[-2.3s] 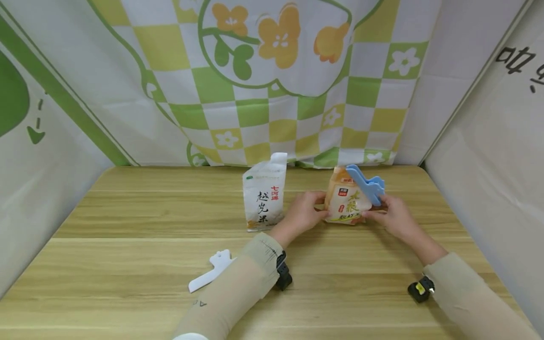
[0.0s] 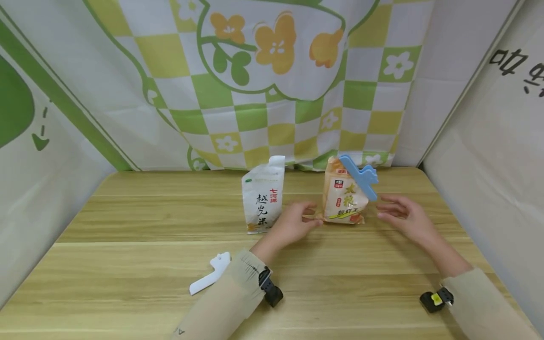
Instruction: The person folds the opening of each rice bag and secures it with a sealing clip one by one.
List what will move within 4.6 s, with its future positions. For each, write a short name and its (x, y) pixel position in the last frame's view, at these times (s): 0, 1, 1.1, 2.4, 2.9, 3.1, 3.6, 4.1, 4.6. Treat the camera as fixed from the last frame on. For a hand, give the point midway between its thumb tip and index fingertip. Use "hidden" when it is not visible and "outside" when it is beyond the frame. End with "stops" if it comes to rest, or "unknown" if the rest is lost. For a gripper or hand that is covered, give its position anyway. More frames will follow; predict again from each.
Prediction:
left hand: (311, 211) (259, 223) (249, 220) (236, 201) (242, 204) (242, 204) (244, 206) (245, 208) (252, 210)
right hand: (369, 204) (346, 221) (340, 219) (285, 201) (274, 204) (272, 204) (268, 204) (267, 205) (273, 207)

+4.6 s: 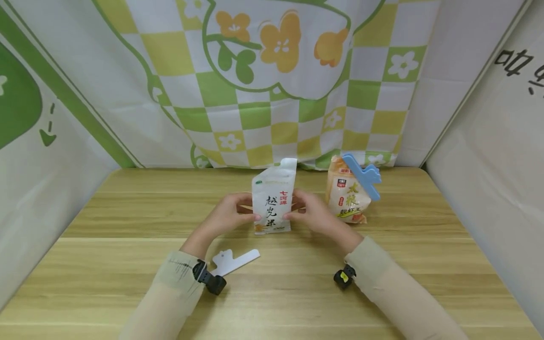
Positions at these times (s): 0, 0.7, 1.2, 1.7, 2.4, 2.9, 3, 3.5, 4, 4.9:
white rice bag: (273, 199) (282, 206) (289, 214) (297, 222) (303, 236) (303, 241) (303, 240) (302, 241) stops
left hand: (254, 208) (262, 215) (270, 223) (276, 231) (280, 245) (282, 247) (282, 240) (276, 220) (276, 221) (277, 228)
right hand: (275, 205) (283, 211) (290, 220) (297, 229) (303, 243) (304, 244) (305, 237) (303, 204) (288, 214) (290, 218)

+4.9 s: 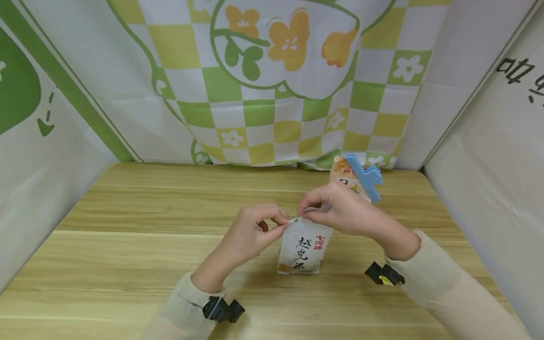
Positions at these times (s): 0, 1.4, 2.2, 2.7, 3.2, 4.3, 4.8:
left hand: (281, 226) (290, 225) (291, 225) (297, 222) (288, 229) (294, 221) (286, 226)
right hand: (294, 217) (301, 218) (305, 217) (306, 219) (304, 219) (302, 218) (300, 217)

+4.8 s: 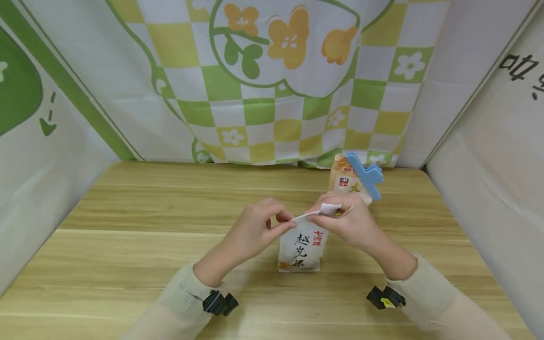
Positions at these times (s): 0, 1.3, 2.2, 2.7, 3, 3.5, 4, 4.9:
white sealing clip: (240, 260) (240, 260) (226, 265) (226, 263) (226, 262) (227, 260) (231, 248) (249, 240)
left hand: (286, 224) (245, 227) (220, 246) (220, 251) (219, 249) (227, 244) (228, 240) (238, 232)

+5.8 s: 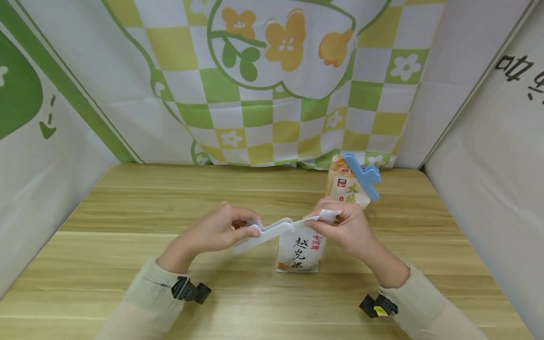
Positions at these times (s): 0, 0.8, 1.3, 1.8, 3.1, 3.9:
white sealing clip: (262, 235) (268, 232) (273, 231) (274, 229) (284, 225) (294, 218)
left hand: (254, 233) (261, 229) (265, 227) (264, 227) (273, 223) (282, 218)

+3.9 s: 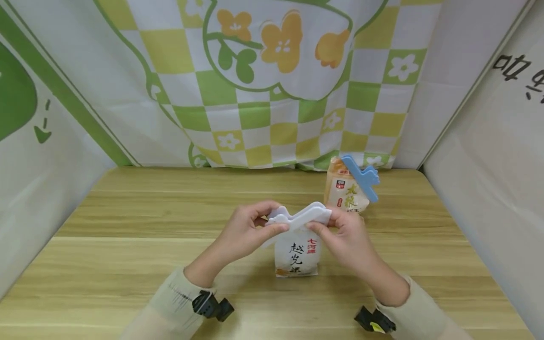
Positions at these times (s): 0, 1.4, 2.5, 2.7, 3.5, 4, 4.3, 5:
white rice bag: (298, 246) (300, 247) (301, 248) (301, 244) (302, 243) (302, 243) (301, 241) (292, 230)
white sealing clip: (292, 221) (303, 220) (304, 225) (303, 219) (302, 214) (302, 215) (302, 212) (292, 203)
left hand: (280, 221) (290, 221) (288, 228) (285, 235) (273, 249) (276, 250) (276, 249) (268, 237)
right hand: (300, 220) (305, 223) (300, 236) (303, 239) (311, 247) (303, 250) (303, 248) (294, 237)

